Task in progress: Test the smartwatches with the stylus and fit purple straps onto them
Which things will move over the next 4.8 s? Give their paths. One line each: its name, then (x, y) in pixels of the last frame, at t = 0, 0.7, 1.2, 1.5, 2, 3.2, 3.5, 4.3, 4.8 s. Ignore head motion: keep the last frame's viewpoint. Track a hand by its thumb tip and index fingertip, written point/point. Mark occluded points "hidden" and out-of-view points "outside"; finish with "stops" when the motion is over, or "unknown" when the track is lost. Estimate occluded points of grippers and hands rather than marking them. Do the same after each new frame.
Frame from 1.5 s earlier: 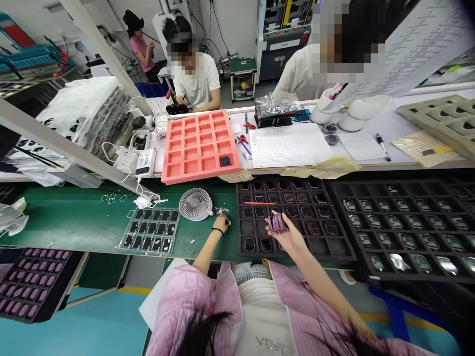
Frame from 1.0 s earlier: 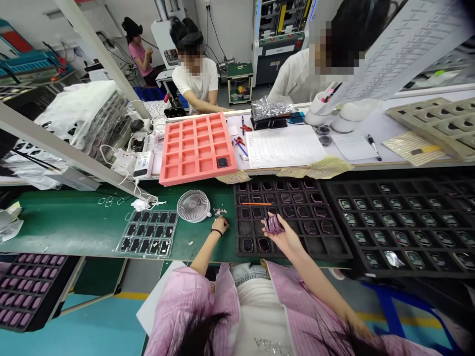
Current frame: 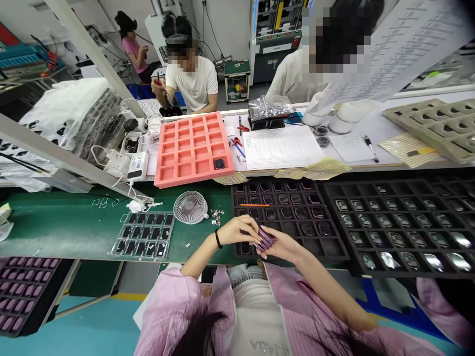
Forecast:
stack of purple smartwatch cases: (265, 239) (263, 234) (264, 226) (265, 223) (271, 212) (269, 218) (271, 221) (285, 225) (278, 230)
purple smartwatch case: hidden hidden hidden hidden hidden hidden hidden (256, 227) (245, 224)
left hand: (260, 242)/(260, 242) (231, 214)/(225, 211) (222, 214)/(223, 214) (226, 207)/(226, 210) (264, 210)/(265, 203) (265, 221)/(274, 206) (275, 228)/(277, 211) (261, 220)/(260, 213) (248, 223)/(248, 218)
right hand: (258, 227)/(254, 237) (258, 226)/(254, 227) (262, 219)/(257, 218) (264, 215)/(260, 211) (272, 210)/(274, 197) (262, 218)/(273, 197) (270, 221)/(264, 210) (281, 225)/(276, 219) (271, 228)/(270, 224)

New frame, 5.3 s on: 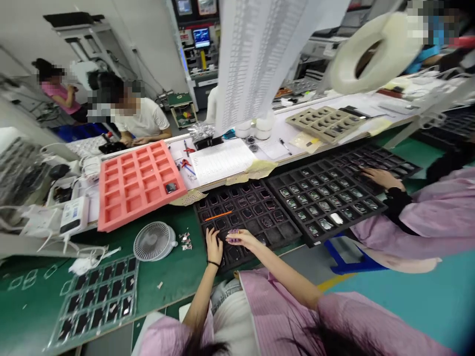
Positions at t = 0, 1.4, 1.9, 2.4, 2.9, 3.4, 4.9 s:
stack of purple smartwatch cases: (235, 237) (233, 239) (233, 239) (245, 230) hidden hidden hidden
left hand: (218, 239)/(220, 232) (218, 244)/(220, 237) (231, 249)/(229, 231) (247, 238)/(246, 224) (234, 241)/(235, 229) (246, 237)/(250, 227) (277, 219)/(282, 216)
right hand: (228, 237)/(229, 234) (227, 239)/(227, 236) (228, 238)/(228, 236) (247, 221)/(244, 226) (258, 220)/(257, 217) (268, 229)/(265, 218) (293, 234)/(291, 226)

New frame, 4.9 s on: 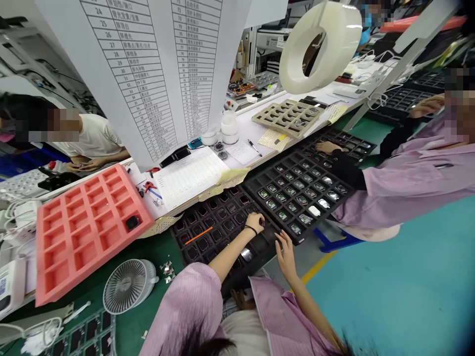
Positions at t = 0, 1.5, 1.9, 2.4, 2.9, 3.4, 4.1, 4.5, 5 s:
stack of purple smartwatch cases: (261, 222) (228, 264) (232, 270) (232, 269) (229, 264) (239, 265) (213, 276) (208, 267) (201, 262)
left hand: (260, 228)/(264, 223) (237, 268)/(234, 254) (232, 263)/(232, 256) (228, 257)/(233, 255) (237, 267)/(234, 255) (239, 271)/(241, 262) (201, 279)/(198, 266) (176, 283)/(176, 279) (185, 270)/(187, 265)
right hand: (278, 243)/(274, 234) (240, 267)/(234, 259) (235, 264)/(229, 258) (233, 273)/(225, 258) (246, 263)/(247, 241) (244, 263)/(241, 254) (212, 271)/(208, 268) (208, 258)/(200, 261) (202, 255)/(196, 256)

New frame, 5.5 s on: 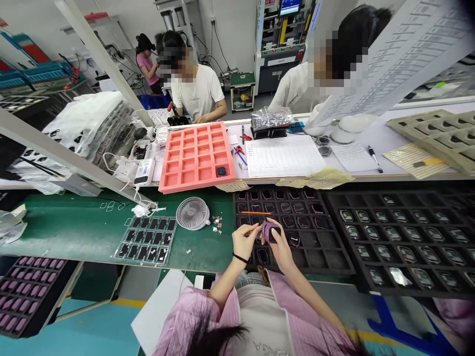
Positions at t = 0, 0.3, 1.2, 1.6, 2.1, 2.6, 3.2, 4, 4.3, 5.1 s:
stack of purple smartwatch cases: (270, 231) (271, 234) (266, 237) (266, 238) (268, 239) (281, 234) (270, 250) (257, 251) (261, 248) (263, 247)
left hand: (260, 228)/(261, 225) (263, 229)/(263, 225) (221, 234)/(221, 230) (221, 232)/(222, 232) (220, 233)/(223, 233) (234, 230)/(237, 231) (262, 253)/(266, 256) (220, 228)/(220, 226) (215, 232)/(216, 227) (243, 239)/(244, 237)
right hand: (272, 229)/(268, 221) (276, 230)/(269, 223) (270, 231)/(262, 227) (269, 229)/(259, 228) (271, 230)/(261, 230) (285, 224)/(275, 224) (266, 236)/(262, 247) (255, 243)/(247, 243) (260, 240)/(252, 239) (262, 236)/(253, 242)

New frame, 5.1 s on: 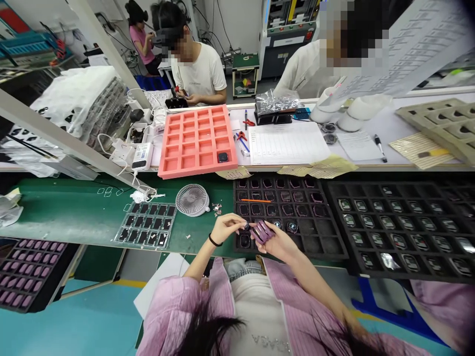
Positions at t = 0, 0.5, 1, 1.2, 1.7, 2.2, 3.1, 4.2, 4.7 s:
stack of purple smartwatch cases: (263, 231) (263, 238) (264, 243) (262, 249) (255, 246) (256, 229) (253, 248) (268, 235) (278, 234)
left hand: (243, 224)/(244, 222) (262, 236)/(262, 231) (259, 246)/(259, 243) (256, 253)/(254, 243) (222, 218)/(221, 217) (219, 215)/(221, 215) (252, 243)/(252, 237) (272, 245)/(275, 227) (257, 236)/(253, 217)
right hand: (262, 222)/(253, 227) (261, 224)/(255, 235) (261, 232)/(256, 243) (259, 239)/(255, 249) (253, 236)/(245, 239) (255, 220)/(247, 226) (250, 234)/(247, 249) (267, 238)/(262, 231) (271, 236)/(269, 229)

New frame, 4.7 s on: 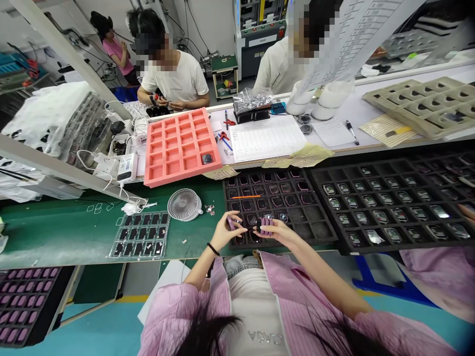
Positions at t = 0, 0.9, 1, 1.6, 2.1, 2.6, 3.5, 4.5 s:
stack of purple smartwatch cases: (266, 226) (273, 230) (275, 230) (303, 226) (306, 228) (308, 233) (305, 235) (298, 230)
left hand: (247, 231)/(242, 214) (229, 226)/(241, 218) (227, 229)/(240, 222) (258, 217)/(268, 211) (262, 223)/(272, 216) (274, 219)/(283, 215) (274, 218)/(285, 215) (248, 220)/(254, 217)
right hand: (259, 229)/(258, 224) (268, 230)/(268, 227) (269, 229)/(270, 227) (298, 224)/(299, 223) (302, 225)/(302, 223) (305, 228)/(304, 227) (301, 231)/(301, 228) (295, 226)/(295, 225)

